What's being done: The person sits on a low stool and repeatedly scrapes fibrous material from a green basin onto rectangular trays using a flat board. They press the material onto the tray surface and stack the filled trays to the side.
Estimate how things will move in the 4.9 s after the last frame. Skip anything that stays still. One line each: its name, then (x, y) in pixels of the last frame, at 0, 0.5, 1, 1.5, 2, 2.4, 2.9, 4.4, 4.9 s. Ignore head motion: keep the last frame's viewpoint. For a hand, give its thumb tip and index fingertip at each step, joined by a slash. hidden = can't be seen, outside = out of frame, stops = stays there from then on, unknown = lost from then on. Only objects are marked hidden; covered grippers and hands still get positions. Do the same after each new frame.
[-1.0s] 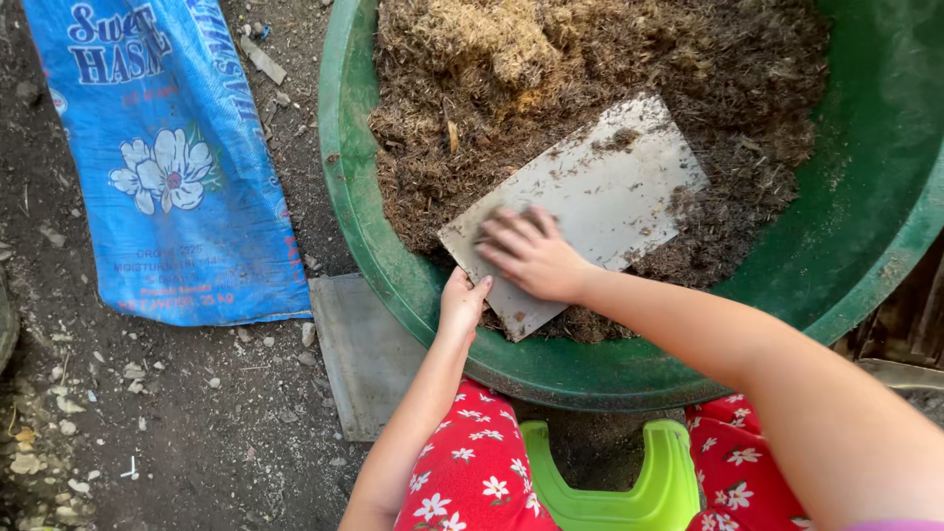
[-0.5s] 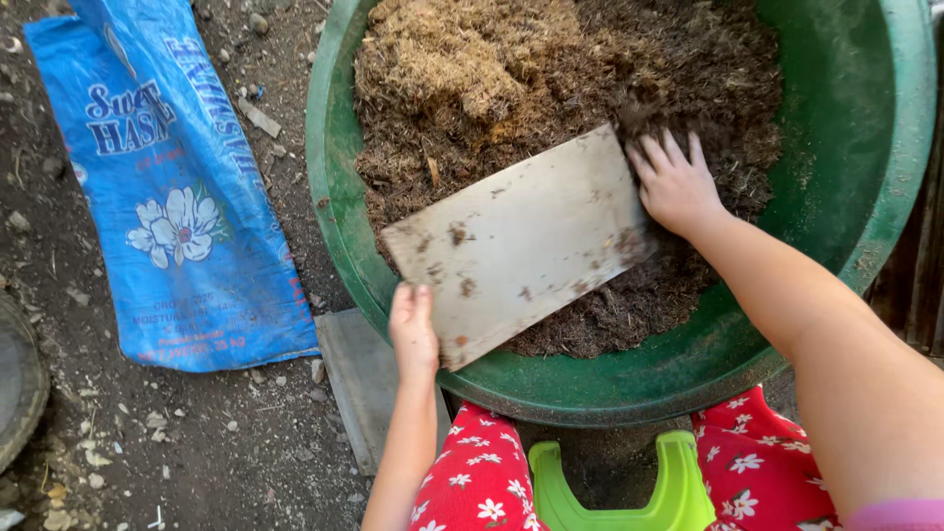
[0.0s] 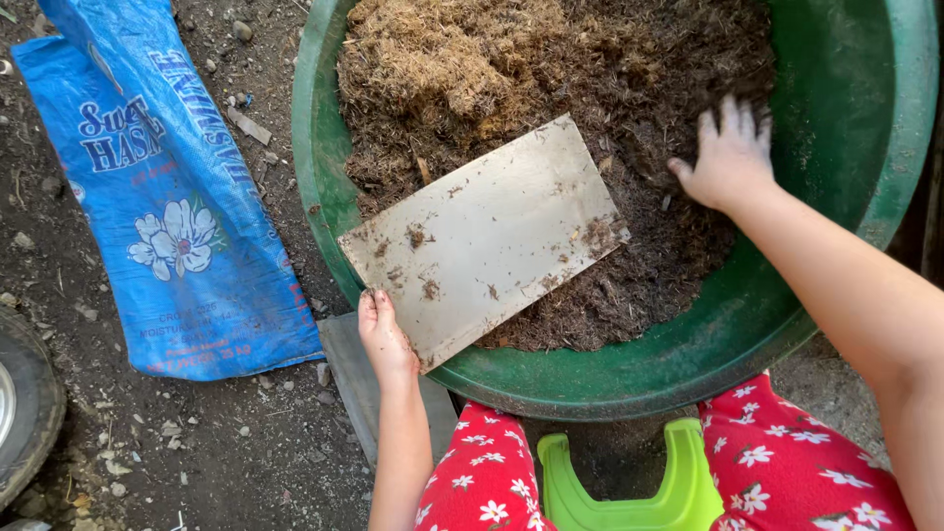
gray rectangular metal tray: (484, 240) (484, 238) (482, 243) (480, 239) (424, 253) (290, 368) (178, 424) (400, 455) (397, 454)
handful of brown fiber: hidden (629, 229) (588, 171) (457, 250) hidden hidden hidden hidden hidden
left hand: (380, 293)/(384, 281) (390, 290)/(391, 276) (401, 294)/(401, 282) (410, 296)/(403, 283) (360, 295)/(361, 281) (250, 290)/(244, 278) (131, 353)/(117, 339) (381, 424)/(361, 430) (400, 428)/(380, 431)
right hand: (673, 163)/(711, 104) (631, 269)/(645, 221) (570, 215)/(554, 181) (456, 281)/(431, 246) (635, 190)/(625, 152) (694, 194)/(682, 162) (710, 156)/(705, 116) (922, 209)/(916, 201) (932, 206)/(911, 192)

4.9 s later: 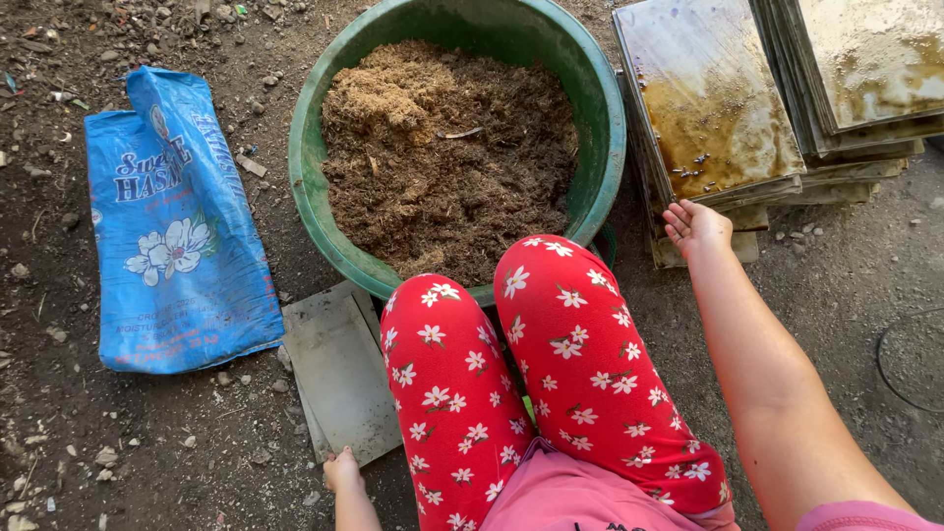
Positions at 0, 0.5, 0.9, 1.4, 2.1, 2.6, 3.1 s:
brown-stained shiny metal tray: (708, 94) (708, 94) (708, 94) (708, 94) (702, 103) (707, 90) (628, 65)
left hand: (346, 439)/(327, 449) (345, 422)/(325, 431) (349, 424)/(326, 433) (345, 418)/(320, 423) (329, 404)/(302, 402) (324, 398)/(298, 395) (368, 234)/(352, 216)
right hand: (689, 199)/(679, 196) (692, 195)/(675, 188) (685, 196)/(669, 192) (686, 199)/(677, 195) (793, 172)/(791, 174) (801, 148)/(798, 160) (629, 158)/(632, 152)

